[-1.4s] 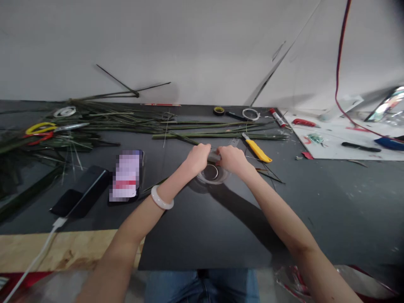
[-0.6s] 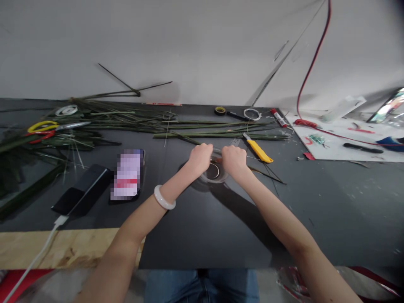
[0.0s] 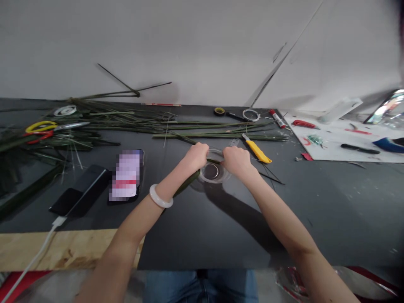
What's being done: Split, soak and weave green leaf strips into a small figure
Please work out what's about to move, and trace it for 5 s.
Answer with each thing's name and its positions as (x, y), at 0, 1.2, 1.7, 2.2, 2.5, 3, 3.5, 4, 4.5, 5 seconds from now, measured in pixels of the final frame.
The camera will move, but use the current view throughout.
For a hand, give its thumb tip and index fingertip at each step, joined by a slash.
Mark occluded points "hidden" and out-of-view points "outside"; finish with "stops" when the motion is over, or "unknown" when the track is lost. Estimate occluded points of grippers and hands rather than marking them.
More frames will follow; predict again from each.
long green leaf strip with yellowish tip: (213, 160) (220, 187) (220, 189) (214, 180) (216, 184) (214, 186) (206, 186) (204, 182) (200, 181) (200, 179)
right hand: (225, 160)/(226, 158) (215, 158)/(224, 156) (222, 160)/(225, 157) (218, 160)/(224, 157) (214, 161)/(219, 156) (221, 161)/(219, 159) (219, 158)/(218, 158) (218, 161)/(221, 157) (218, 157)/(222, 156) (223, 160)/(222, 154)

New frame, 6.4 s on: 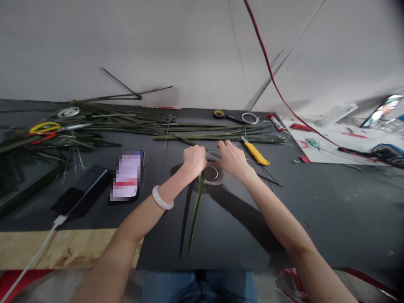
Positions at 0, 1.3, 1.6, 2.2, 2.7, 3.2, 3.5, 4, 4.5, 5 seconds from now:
long green leaf strip with yellowish tip: (202, 177) (209, 159) (210, 157) (209, 157) (212, 158) (249, 172) (253, 172) (254, 173) (262, 179) (260, 174)

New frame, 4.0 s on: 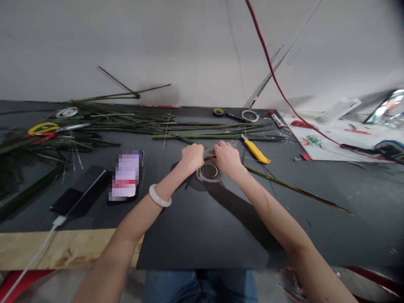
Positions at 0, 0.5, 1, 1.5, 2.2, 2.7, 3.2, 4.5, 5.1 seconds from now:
long green leaf strip with yellowish tip: (254, 172) (262, 177) (260, 172) (268, 178) (278, 192) (284, 187) (284, 189) (279, 193) (209, 157)
left hand: (201, 163)/(201, 159) (202, 164)/(201, 161) (200, 162)/(199, 163) (204, 161)/(199, 160) (202, 163)/(200, 159) (198, 166)/(198, 166) stops
right hand: (214, 157)/(215, 153) (218, 156)/(215, 154) (217, 156)/(216, 153) (217, 156)/(216, 153) (216, 157)/(215, 152) (222, 154)/(215, 153) stops

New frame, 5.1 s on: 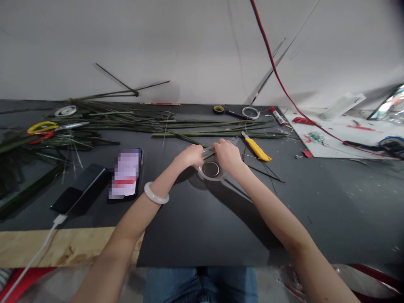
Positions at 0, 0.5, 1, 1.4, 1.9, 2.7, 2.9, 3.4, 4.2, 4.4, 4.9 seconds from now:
long green leaf strip with yellowish tip: (209, 155) (210, 155) (210, 153) (209, 153) (210, 154) (210, 156) (211, 155) (211, 156) (278, 178) (271, 177) (258, 173)
left hand: (197, 165)/(199, 164) (196, 166)/(199, 166) (199, 162)/(201, 163) (199, 162)/(201, 161) (204, 158)/(201, 157) (203, 168)/(203, 165) (206, 165)/(203, 162) (200, 164)/(203, 161) (200, 162)/(203, 158) stops

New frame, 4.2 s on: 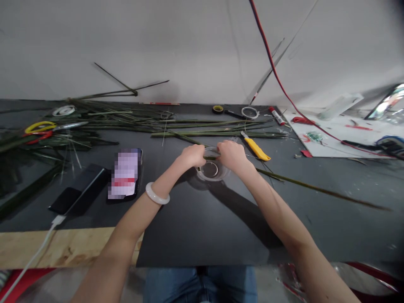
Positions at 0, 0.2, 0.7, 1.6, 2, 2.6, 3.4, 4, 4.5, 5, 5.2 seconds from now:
long green leaf strip with yellowish tip: (278, 177) (270, 176) (258, 172) (250, 168) (217, 146) (211, 142) (211, 151) (209, 142) stops
dark green leaf strip: (184, 138) (184, 138) (184, 138) (184, 138) (184, 138) (184, 138) (184, 138) (221, 147) (263, 143) (242, 150) (241, 151)
left hand: (200, 162)/(203, 158) (201, 162)/(203, 156) (200, 160)/(203, 154) (201, 161)/(205, 148) (203, 148)/(208, 149) (195, 140)/(201, 141) (185, 152)/(190, 152) (181, 139)/(187, 141) (196, 135)/(200, 132) (200, 148)/(204, 150) (199, 154)/(202, 155)
right hand: (220, 155)/(220, 151) (219, 155)/(219, 153) (220, 154)/(219, 152) (222, 154)/(222, 152) (234, 147)/(230, 149) (231, 143)/(225, 144) (235, 161)/(233, 156) (255, 154)/(250, 158) (289, 149)/(282, 151) (256, 149)/(255, 155) (254, 151)/(252, 156)

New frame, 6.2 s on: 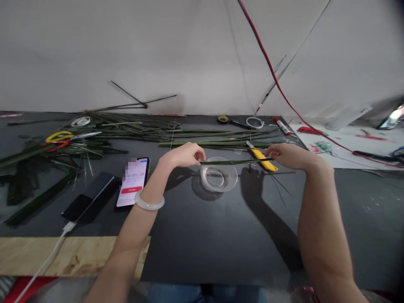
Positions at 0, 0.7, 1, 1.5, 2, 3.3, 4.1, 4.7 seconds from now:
dark green leaf strip: (252, 161) (245, 168) (248, 167) (251, 166) (253, 176) (244, 185) (246, 215) (247, 214)
yellow utility knife: (263, 158) (263, 158) (263, 158) hidden hidden (260, 157) (262, 194) (334, 156)
left hand: (199, 164)/(205, 163) (209, 169)/(211, 169) (213, 161)/(212, 156) (229, 148)/(223, 144) (231, 155)/(230, 148) (222, 164)/(220, 162) (218, 206)/(210, 207) (209, 207)/(214, 210)
right hand: (277, 158)/(264, 158) (221, 167)/(218, 167) (225, 162)/(221, 165) (233, 147)/(231, 148) (235, 155)/(237, 158) (259, 165)/(264, 162) (266, 203)/(264, 203) (334, 160)/(334, 171)

